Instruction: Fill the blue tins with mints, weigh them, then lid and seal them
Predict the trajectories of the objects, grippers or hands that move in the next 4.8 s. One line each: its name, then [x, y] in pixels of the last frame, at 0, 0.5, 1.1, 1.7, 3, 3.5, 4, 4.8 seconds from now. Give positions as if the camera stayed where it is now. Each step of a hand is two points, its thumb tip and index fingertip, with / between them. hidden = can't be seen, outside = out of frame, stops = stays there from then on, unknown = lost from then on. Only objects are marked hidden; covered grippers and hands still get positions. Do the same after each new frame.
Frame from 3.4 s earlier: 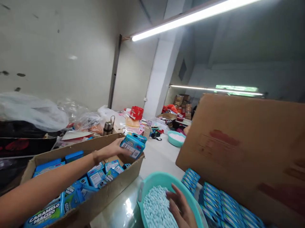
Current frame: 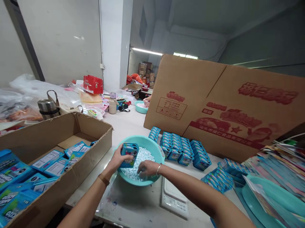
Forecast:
blue mint tin: [130, 149] [142, 168] [138, 159] [138, 148] [131, 149] [131, 149] [130, 145] [141, 154]
blue mint tin: [128, 156] [139, 172] [136, 162] [138, 153] [131, 154] [131, 155] [131, 151] [142, 159]
left hand: [132, 156]/[130, 147] [141, 176]/[142, 165] [136, 168]/[138, 155] [139, 156]/[135, 144] [135, 156]/[128, 145] [134, 157]/[128, 146] [134, 154]/[128, 143] [142, 162]/[140, 148]

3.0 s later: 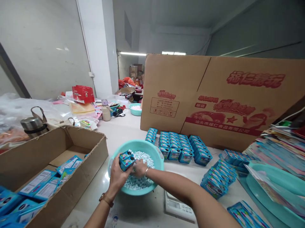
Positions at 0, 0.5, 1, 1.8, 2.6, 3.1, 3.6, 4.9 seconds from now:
blue mint tin: [126, 157] [127, 157] [126, 153] [138, 159] [137, 159] [136, 159] hidden [131, 166]
blue mint tin: [127, 163] [127, 163] [126, 159] [139, 166] [138, 165] [137, 165] hidden [128, 172]
left hand: [131, 164]/[123, 153] [130, 165]/[123, 154] [130, 162]/[123, 151] [140, 168]/[136, 155] stops

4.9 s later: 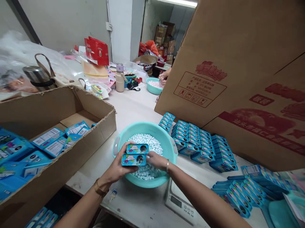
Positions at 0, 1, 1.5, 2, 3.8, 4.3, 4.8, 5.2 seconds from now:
blue mint tin: [137, 149] [142, 145] [145, 148] [142, 154] [195, 180] stops
blue mint tin: [134, 160] [140, 156] [145, 157] [141, 163] hidden [146, 201] [151, 200] [154, 196]
left hand: [139, 168]/[134, 143] [141, 163]/[140, 140] [144, 166]/[145, 143] [144, 173]/[144, 147] [147, 204]/[145, 197] [149, 204]/[146, 192] [152, 205]/[150, 189] [155, 203]/[148, 184]

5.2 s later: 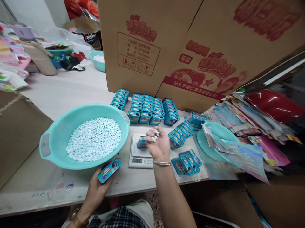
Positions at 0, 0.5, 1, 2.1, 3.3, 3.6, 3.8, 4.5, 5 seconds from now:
blue mint tin: [142, 142] [142, 142] [151, 139] [146, 137] [152, 140] [154, 141] [154, 141] [188, 171] [180, 168]
left hand: [113, 176]/[107, 164] [140, 159]/[140, 140] [150, 141]/[151, 133] [119, 159]/[118, 146] [146, 141]/[148, 141] [156, 154]/[161, 150] [157, 150]/[159, 136] [181, 167]/[194, 168] [113, 185]/[92, 170]
right hand: [156, 127]/[156, 130] [169, 126]/[168, 130] [167, 124]/[166, 129] [175, 129]/[171, 134] [172, 143]/[171, 147] unknown

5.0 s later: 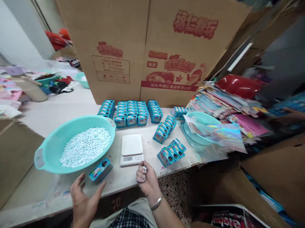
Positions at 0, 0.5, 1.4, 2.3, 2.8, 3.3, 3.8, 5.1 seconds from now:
blue mint tin: [100, 170] [122, 149] [128, 136] [136, 139] [132, 140] [132, 140] [132, 140] [129, 139]
left hand: [103, 181]/[83, 172] [121, 154]/[119, 146] [119, 167]/[112, 152] [136, 141]/[137, 133] [129, 146]/[124, 131] [115, 174]/[115, 162] [126, 153]/[128, 151] [121, 136]/[123, 133]
right hand: [141, 160]/[142, 164] [153, 149]/[154, 151] [144, 120]/[145, 124] [140, 120]/[139, 123] [149, 120]/[149, 123] [149, 145]/[151, 147] [148, 142]/[148, 145] [132, 132]/[133, 132]

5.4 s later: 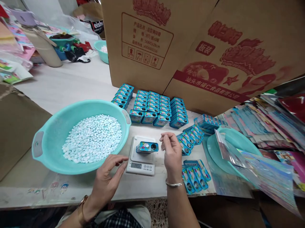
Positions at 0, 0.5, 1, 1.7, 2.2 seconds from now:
left hand: [125, 164]/[128, 159] [93, 173]/[93, 165] [63, 168]/[49, 157] [82, 169]/[66, 162] unknown
right hand: [165, 135]/[162, 136] [148, 143]/[147, 140] [105, 149]/[103, 142] [90, 128]/[87, 133] [174, 126]/[169, 134]

